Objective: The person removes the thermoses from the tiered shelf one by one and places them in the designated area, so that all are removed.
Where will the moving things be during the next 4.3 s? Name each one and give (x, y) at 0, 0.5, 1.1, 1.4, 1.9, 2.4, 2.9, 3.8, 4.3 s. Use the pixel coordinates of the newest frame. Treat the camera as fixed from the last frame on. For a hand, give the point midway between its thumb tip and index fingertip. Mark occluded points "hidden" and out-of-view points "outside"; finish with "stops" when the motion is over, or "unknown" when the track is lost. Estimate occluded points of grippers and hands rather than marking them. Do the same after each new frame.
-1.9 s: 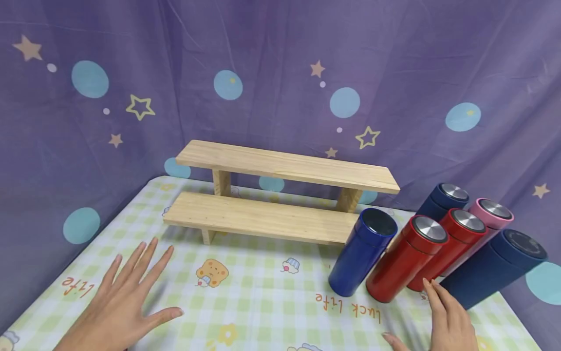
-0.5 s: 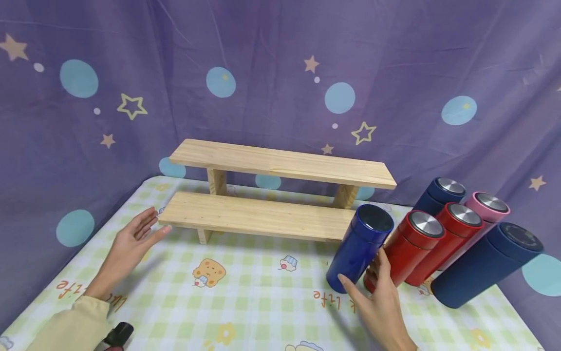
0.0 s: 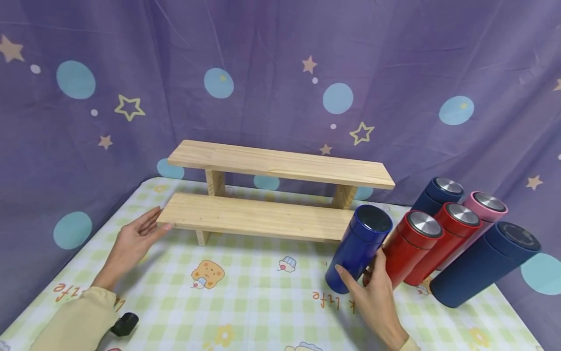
glossy royal blue thermos: (358, 249) (358, 250) (357, 244) (359, 235) (352, 215) (336, 197) (324, 184) (312, 158) (304, 145)
right hand: (347, 255) (348, 254) (346, 252) (347, 242) (340, 221) (323, 203) (311, 189) (300, 162) (293, 147)

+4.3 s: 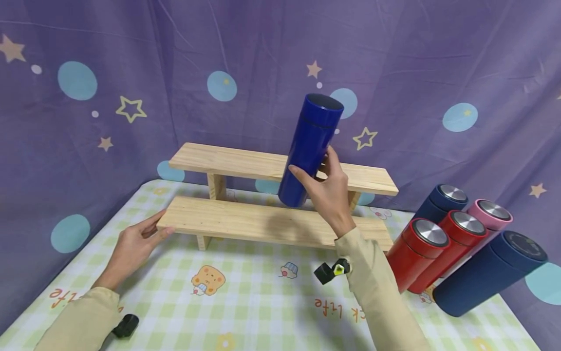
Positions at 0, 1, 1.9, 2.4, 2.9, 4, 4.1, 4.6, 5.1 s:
glossy royal blue thermos: (309, 151) (293, 124) (283, 122) stops
right hand: (297, 153) (283, 125) (277, 129) (287, 161) (299, 193) (364, 268) (372, 273) (414, 283) (405, 271)

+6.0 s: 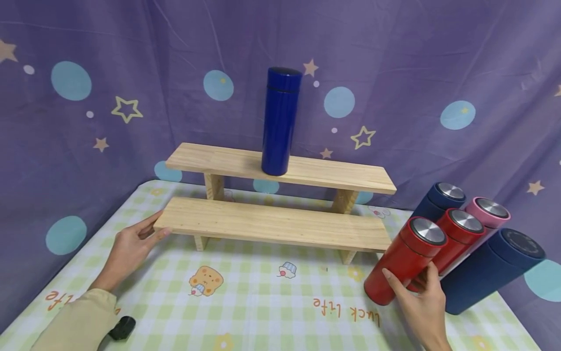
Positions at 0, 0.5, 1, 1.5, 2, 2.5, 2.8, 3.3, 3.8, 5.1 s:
red thermos with silver top: (404, 260) (412, 255) (410, 242) (397, 220) (383, 200) (374, 185) (369, 175) (355, 158) (343, 140) (335, 129)
right hand: (393, 263) (400, 259) (397, 247) (384, 223) (371, 203) (362, 186) (356, 177) (342, 159) (330, 142) (325, 126)

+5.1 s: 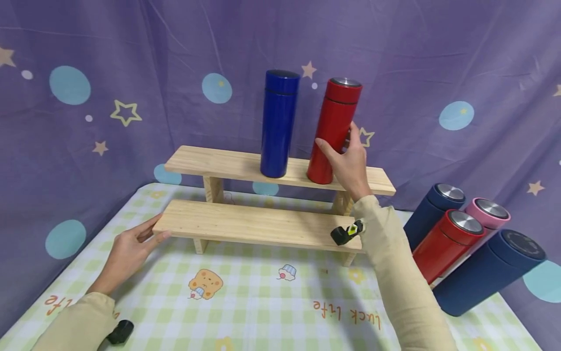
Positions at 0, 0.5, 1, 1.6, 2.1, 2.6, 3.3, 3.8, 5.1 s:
right hand: (324, 128) (324, 135) (337, 162) (354, 202) (374, 234) (407, 255) (435, 262) (432, 257) (428, 255)

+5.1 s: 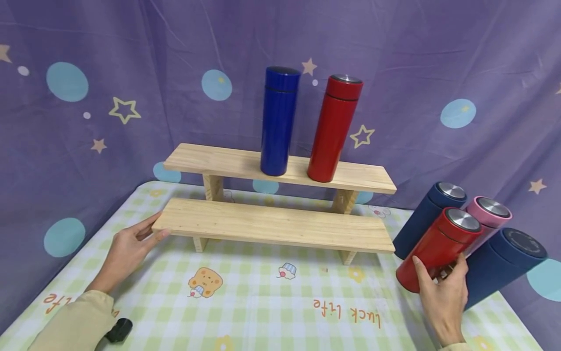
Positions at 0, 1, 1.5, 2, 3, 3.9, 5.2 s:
red thermos with silver top: (437, 250) (443, 228) (444, 212) (436, 190) (416, 157) (395, 138) (383, 135)
right hand: (428, 253) (432, 234) (428, 216) (420, 195) (402, 159) (382, 139) (374, 151)

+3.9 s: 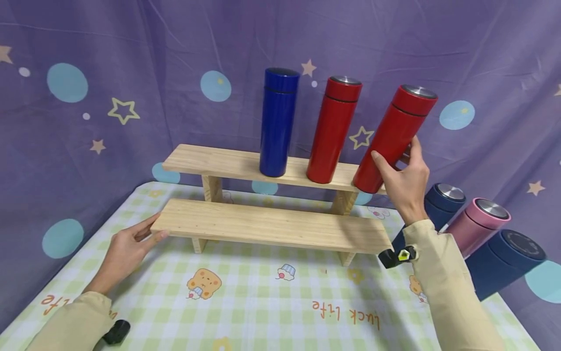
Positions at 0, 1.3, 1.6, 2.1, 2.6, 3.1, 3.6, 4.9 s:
red thermos with silver top: (394, 139) (382, 137) stops
right hand: (382, 140) (373, 152) (377, 172) (391, 213) (414, 249) (441, 270) (477, 283) (471, 273)

